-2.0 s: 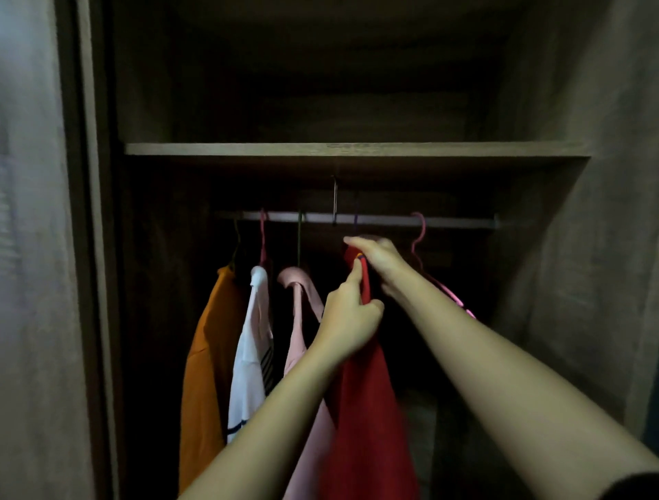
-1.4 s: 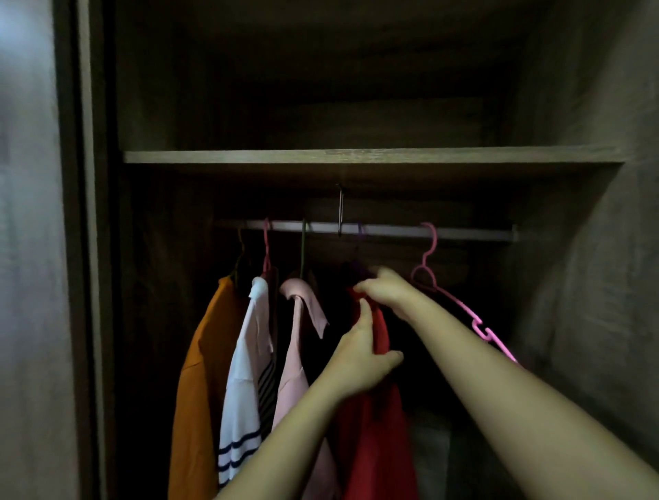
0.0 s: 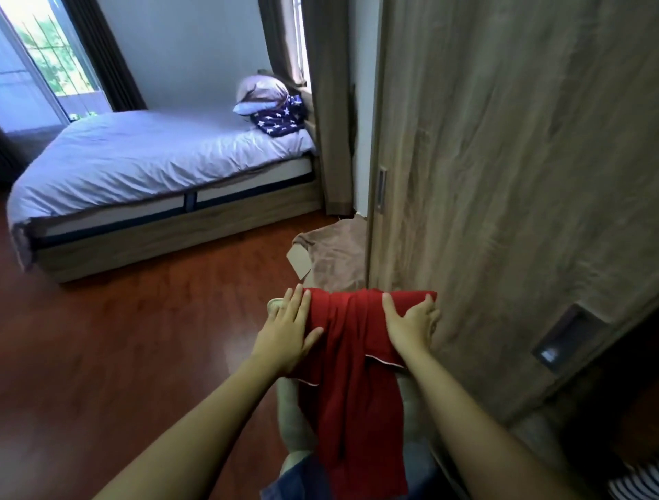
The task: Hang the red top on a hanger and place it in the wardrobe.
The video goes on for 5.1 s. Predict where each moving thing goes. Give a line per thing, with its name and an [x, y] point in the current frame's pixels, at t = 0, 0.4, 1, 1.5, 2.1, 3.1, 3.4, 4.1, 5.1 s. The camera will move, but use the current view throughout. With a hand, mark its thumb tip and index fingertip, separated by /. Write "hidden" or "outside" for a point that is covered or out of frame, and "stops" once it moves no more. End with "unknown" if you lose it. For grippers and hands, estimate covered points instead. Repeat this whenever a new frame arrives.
red polo shirt with white trim: [355, 376] [349, 382] [454, 396] outside outside [515, 468] [524, 466] [479, 442] outside
left hand: [324, 326]/[304, 288] [325, 342]/[305, 291] [372, 274]/[381, 257] [567, 397]/[590, 351] outside [538, 380]/[553, 362] [542, 305]/[517, 315] [558, 231]/[530, 205] [473, 322]/[515, 314]
right hand: [382, 298]/[427, 298] [368, 314]/[389, 316] [576, 249]/[528, 239] unknown

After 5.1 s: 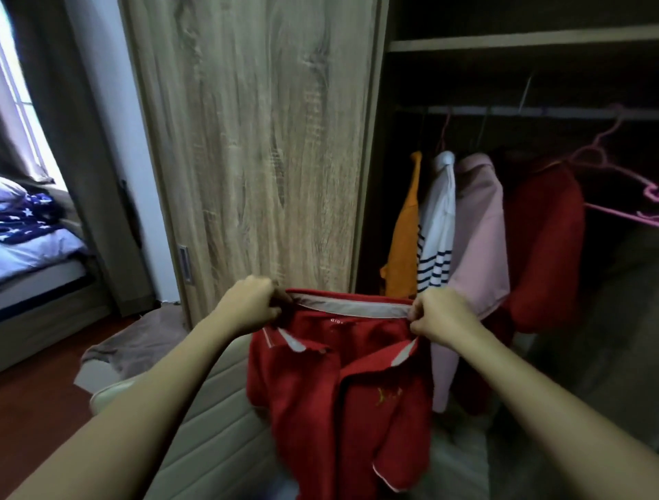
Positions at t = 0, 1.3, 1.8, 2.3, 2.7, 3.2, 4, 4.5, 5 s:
red polo shirt with white trim: [342, 392] [579, 376] outside outside outside [619, 378] [564, 413] [591, 429] [588, 413]
pink plastic hanger: [592, 165] [592, 165] [599, 164] [585, 166] [611, 133] [565, 157] [447, 262] [455, 279] [497, 261]
left hand: [275, 309]/[294, 297] [538, 249]/[553, 254] outside outside outside [566, 202]/[594, 179] [424, 259]/[424, 269] [435, 282]/[433, 294] [471, 264]/[461, 265]
right hand: [414, 323]/[408, 319] outside outside outside outside outside/[633, 276] [641, 290]/[616, 279] [583, 288]/[566, 279] [544, 243]/[572, 248]

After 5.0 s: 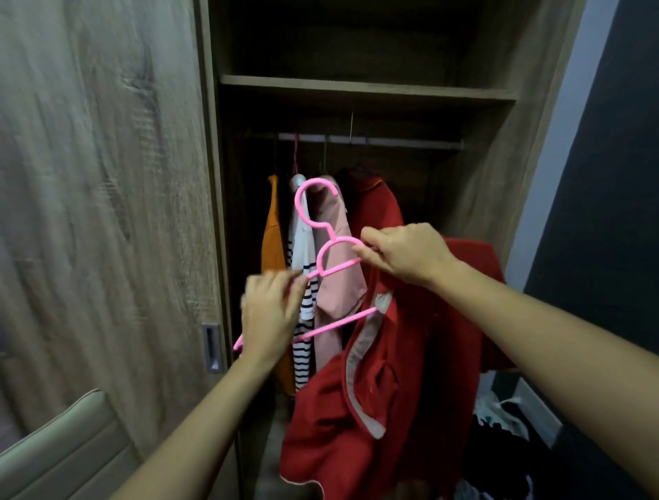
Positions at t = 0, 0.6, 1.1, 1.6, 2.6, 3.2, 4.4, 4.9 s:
red polo shirt with white trim: [402, 376] [407, 380] [383, 370] [368, 358] [335, 342] [304, 347] [339, 384] [450, 345]
pink plastic hanger: [340, 266] [373, 262] [392, 273] [381, 242] [324, 212] [307, 220] [418, 219] [446, 210]
left hand: [305, 275]/[303, 276] [292, 358]/[301, 341] [257, 298]/[278, 287] [301, 263]/[288, 237] [270, 233]/[267, 223] [252, 239]/[255, 234] [368, 279]/[336, 293] [391, 224]/[387, 222]
right hand: [356, 248]/[378, 250] [392, 244]/[411, 256] [409, 260]/[414, 269] [403, 233]/[406, 247] [411, 240]/[412, 232] [431, 264]/[439, 232] [372, 211]/[377, 229] [421, 226]/[427, 220]

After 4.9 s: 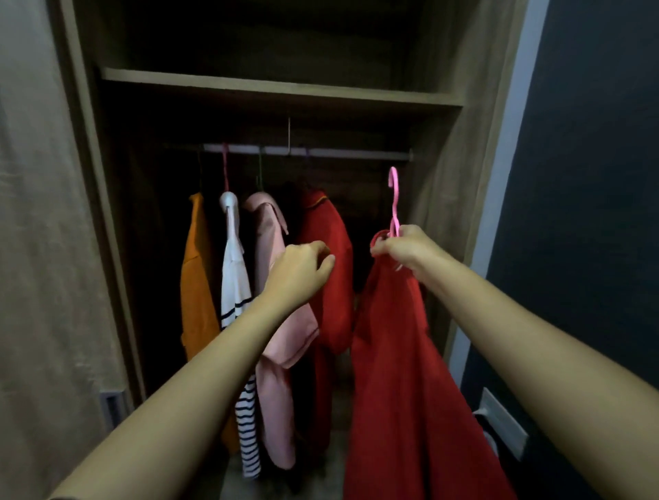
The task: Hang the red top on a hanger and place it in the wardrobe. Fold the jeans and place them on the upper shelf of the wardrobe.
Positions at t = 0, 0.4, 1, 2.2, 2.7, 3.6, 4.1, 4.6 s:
red polo shirt with white trim: [412, 392] [401, 309] [372, 264] [404, 274] stops
pink plastic hanger: [395, 235] [386, 209] [359, 181] hidden hidden hidden hidden [357, 197]
blue jeans: hidden hidden hidden outside outside outside outside [251, 464]
red polo shirt with yellow collar trim: [327, 299] [339, 295] [342, 245] [360, 238] stops
left hand: [334, 253]/[330, 248] [338, 229]/[329, 221] [345, 224]/[336, 195] outside outside outside outside [178, 429]/[167, 408]
right hand: [370, 252]/[376, 245] [375, 219]/[378, 213] [358, 191]/[360, 187] [95, 451]/[83, 431] outside outside outside [291, 328]/[293, 325]

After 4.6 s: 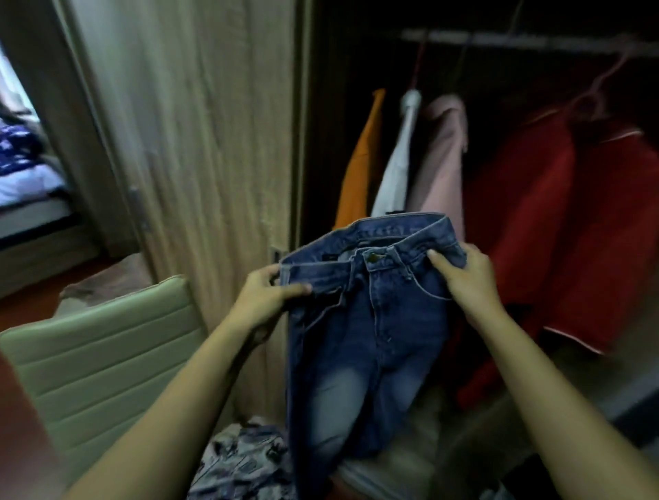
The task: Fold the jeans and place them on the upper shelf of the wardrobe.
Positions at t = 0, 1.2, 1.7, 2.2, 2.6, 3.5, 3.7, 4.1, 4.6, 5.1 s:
blue jeans: [360, 345] [447, 335] [456, 339] [469, 343] [464, 316] [448, 354] [444, 373] [435, 337] [437, 332] [431, 311]
left hand: [316, 287]/[312, 269] [484, 192]/[504, 213] [483, 207]/[513, 198] [489, 184]/[477, 180] [501, 133]/[489, 115] [404, 273]/[408, 257] [415, 284]/[406, 284] [403, 195]/[412, 202] [428, 218]/[410, 170] [413, 170]/[402, 128]
right hand: [436, 249]/[439, 248] [562, 241]/[523, 244] [588, 243]/[615, 226] [579, 266]/[611, 253] [549, 358]/[562, 344] [538, 322]/[538, 304] [541, 335]/[546, 330] [571, 301]/[588, 265] [641, 243]/[643, 233] [518, 329]/[524, 323]

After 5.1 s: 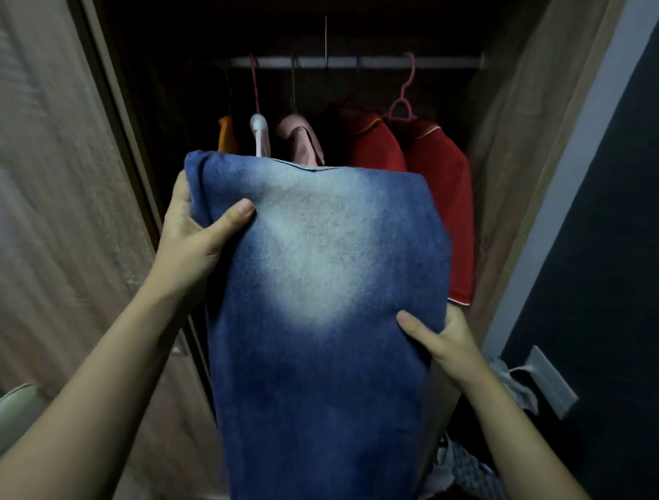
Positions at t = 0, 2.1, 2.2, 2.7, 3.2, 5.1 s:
blue jeans: [324, 325] [318, 384] [315, 393] [317, 363] [328, 333] [286, 325]
left hand: [249, 201]/[224, 162] [250, 331]/[246, 288] [253, 321]/[249, 290] [244, 309]/[218, 221] [268, 309]/[195, 211] unknown
right hand: [391, 318]/[393, 312] [415, 346]/[375, 322] [408, 334]/[371, 313] [413, 274]/[375, 267] [427, 264]/[390, 255] [373, 253]/[364, 250]

